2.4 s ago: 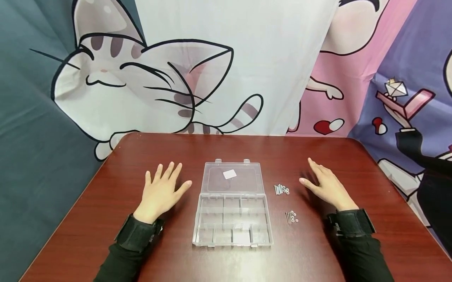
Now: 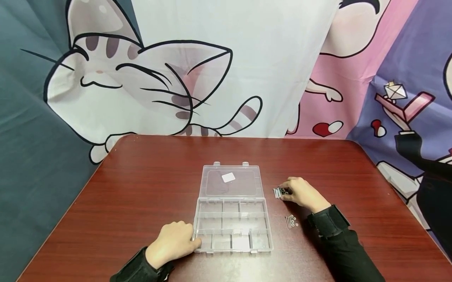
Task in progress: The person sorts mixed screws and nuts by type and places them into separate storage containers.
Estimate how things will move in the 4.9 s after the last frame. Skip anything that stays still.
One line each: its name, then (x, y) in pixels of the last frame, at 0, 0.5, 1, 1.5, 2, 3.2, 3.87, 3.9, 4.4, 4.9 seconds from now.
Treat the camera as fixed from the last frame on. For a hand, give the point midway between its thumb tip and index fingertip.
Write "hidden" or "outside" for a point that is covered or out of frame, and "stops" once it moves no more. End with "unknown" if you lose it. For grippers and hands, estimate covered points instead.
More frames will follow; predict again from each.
silver screw: hidden (278, 192) (278, 192) (278, 191) (278, 187) (243, 200) (245, 206) stops
right hand: (274, 194) (273, 193) (274, 193) (274, 194) (272, 188) (239, 202) (239, 199) (239, 199) (252, 188) (262, 190)

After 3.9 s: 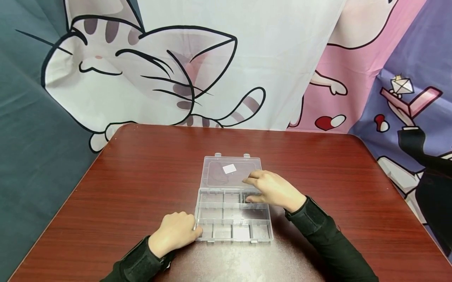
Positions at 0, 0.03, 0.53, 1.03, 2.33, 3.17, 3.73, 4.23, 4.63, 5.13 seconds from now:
silver screw: (273, 186) (273, 186) (273, 186) (273, 186) (273, 186) (271, 183) (269, 180) (261, 183) (253, 189) (245, 193)
right hand: (240, 191) (240, 191) (254, 181) (263, 183) (263, 189) (266, 185) (265, 183) (257, 186) (249, 191) (242, 195)

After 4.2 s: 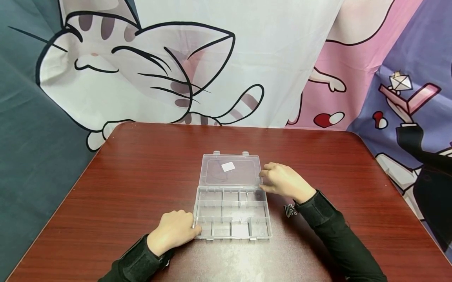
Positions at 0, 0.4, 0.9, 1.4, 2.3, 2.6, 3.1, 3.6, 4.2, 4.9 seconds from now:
silver screw: (260, 181) (252, 187) (244, 191) (242, 196) stops
right hand: (256, 184) (248, 189) (241, 193) (240, 192) (246, 186) (254, 183) (267, 180) (271, 183) stops

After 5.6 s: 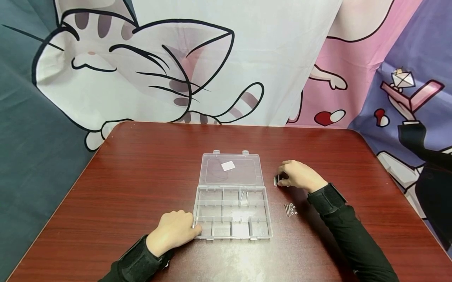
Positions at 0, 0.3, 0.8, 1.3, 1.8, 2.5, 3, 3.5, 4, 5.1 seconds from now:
silver screw: (278, 179) (278, 177) (271, 176) (262, 179) (253, 184) (246, 190) (249, 196) stops
right hand: (272, 181) (273, 180) (267, 179) (258, 182) (248, 186) (242, 191) (240, 189) (243, 187) (254, 182) (271, 182)

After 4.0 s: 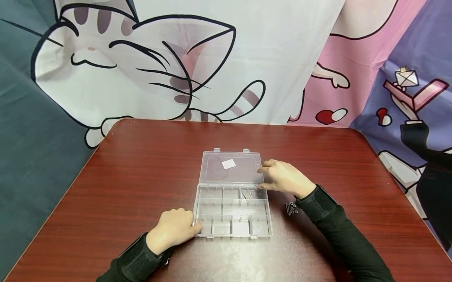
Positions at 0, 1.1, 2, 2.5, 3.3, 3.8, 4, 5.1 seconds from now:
silver screw: (275, 180) (275, 180) (275, 180) (275, 179) (273, 179) (274, 179) (275, 179) (262, 180)
right hand: (254, 181) (271, 181) (270, 183) (270, 183) (268, 183) (270, 183) (271, 182) (258, 182)

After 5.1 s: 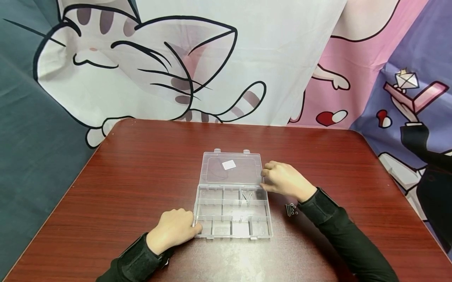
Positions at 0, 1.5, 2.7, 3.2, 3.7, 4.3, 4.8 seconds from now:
silver screw: (262, 180) (246, 190) (246, 196) stops
right hand: (258, 182) (243, 192) (244, 187) (251, 183) (263, 179) (274, 178) (274, 183)

